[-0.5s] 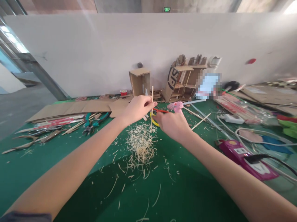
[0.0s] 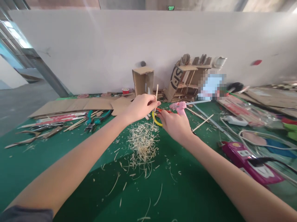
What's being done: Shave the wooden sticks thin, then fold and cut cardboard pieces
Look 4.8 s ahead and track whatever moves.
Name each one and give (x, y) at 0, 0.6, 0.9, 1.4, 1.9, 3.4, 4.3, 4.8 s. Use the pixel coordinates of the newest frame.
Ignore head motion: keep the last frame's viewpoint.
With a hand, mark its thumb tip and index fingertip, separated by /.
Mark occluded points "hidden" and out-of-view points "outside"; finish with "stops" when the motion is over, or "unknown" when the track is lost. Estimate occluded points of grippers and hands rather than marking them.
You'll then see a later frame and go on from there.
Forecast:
left hand: (160, 103)/(153, 110) (158, 102)/(154, 111) (156, 102)/(155, 110) (156, 103)/(156, 102) (156, 103)/(157, 105) stops
right hand: (160, 114)/(163, 118) (157, 117)/(161, 120) (156, 119)/(160, 122) (158, 117)/(161, 120) (160, 115)/(162, 119) (159, 114)/(161, 117) (158, 115)/(159, 119) (157, 118)/(159, 122)

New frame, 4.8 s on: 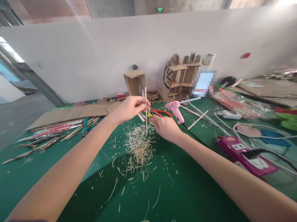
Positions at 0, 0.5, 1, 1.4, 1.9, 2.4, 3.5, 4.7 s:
small metal knife blade: (149, 118) (150, 115) (149, 120) (150, 114) (148, 129) (149, 114) (148, 118) (147, 131)
left hand: (147, 105)/(150, 107) (147, 105)/(149, 107) (150, 107)/(151, 107) (149, 107)/(152, 104) (150, 106)/(154, 106) (148, 106)/(152, 98) unknown
right hand: (150, 120)/(153, 123) (150, 121)/(153, 124) (151, 120)/(155, 123) (152, 118)/(156, 119) (149, 126)/(154, 128) (151, 117)/(154, 119) (150, 119)/(154, 121) (147, 127)/(151, 130)

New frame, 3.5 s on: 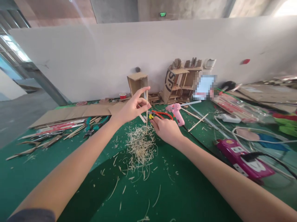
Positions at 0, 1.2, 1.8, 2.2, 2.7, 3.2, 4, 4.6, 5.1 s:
thin wooden stick: hidden (150, 112) (147, 113) (148, 113) (147, 111) (142, 110) (139, 121) (140, 112) (146, 118)
small metal knife blade: (150, 120) (149, 132) (150, 116) (150, 116) (150, 120) (156, 116) (157, 116) (150, 130) (149, 114)
right hand: (153, 121)/(156, 123) (149, 128)/(153, 131) (152, 119)/(156, 122) (152, 120)/(155, 123) (152, 122)/(156, 123) (161, 119)/(163, 123) (160, 119)/(158, 116) (150, 132)/(151, 132) (154, 116)/(155, 117)

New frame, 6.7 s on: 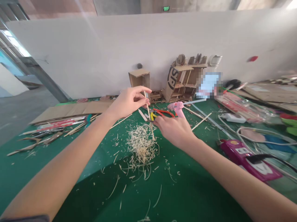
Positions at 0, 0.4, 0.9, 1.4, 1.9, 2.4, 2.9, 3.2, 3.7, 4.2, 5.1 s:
small metal knife blade: (152, 121) (153, 114) (153, 114) (156, 114) (155, 112) (155, 119) (155, 114) (154, 115) (155, 114) (155, 124) (155, 113)
left hand: (150, 100)/(153, 94) (154, 101)/(157, 95) (154, 100)/(156, 95) (154, 100)/(152, 104) (154, 100)/(153, 104) (154, 100)/(152, 104) (154, 101)/(152, 104) (154, 100)/(151, 104) (154, 100)/(152, 104) (155, 99)/(154, 104) (154, 101)/(156, 103)
right hand: (157, 121)/(160, 123) (161, 116)/(163, 119) (162, 115)/(165, 118) (163, 114)/(166, 117) (161, 116)/(165, 118) (160, 120)/(165, 123) (163, 115)/(167, 119) (161, 118)/(165, 121) (161, 118)/(164, 121) (162, 120)/(164, 124) (161, 117)/(164, 119)

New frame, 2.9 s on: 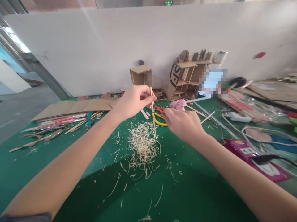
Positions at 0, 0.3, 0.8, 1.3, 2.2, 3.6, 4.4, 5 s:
small metal knife blade: (157, 112) (156, 113) (157, 112) (157, 123) (157, 111) stops

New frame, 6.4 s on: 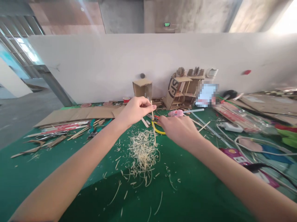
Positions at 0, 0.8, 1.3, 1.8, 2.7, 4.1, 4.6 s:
small metal knife blade: (155, 120) (156, 124) (155, 123) (158, 117) (157, 119) (157, 121) (156, 126)

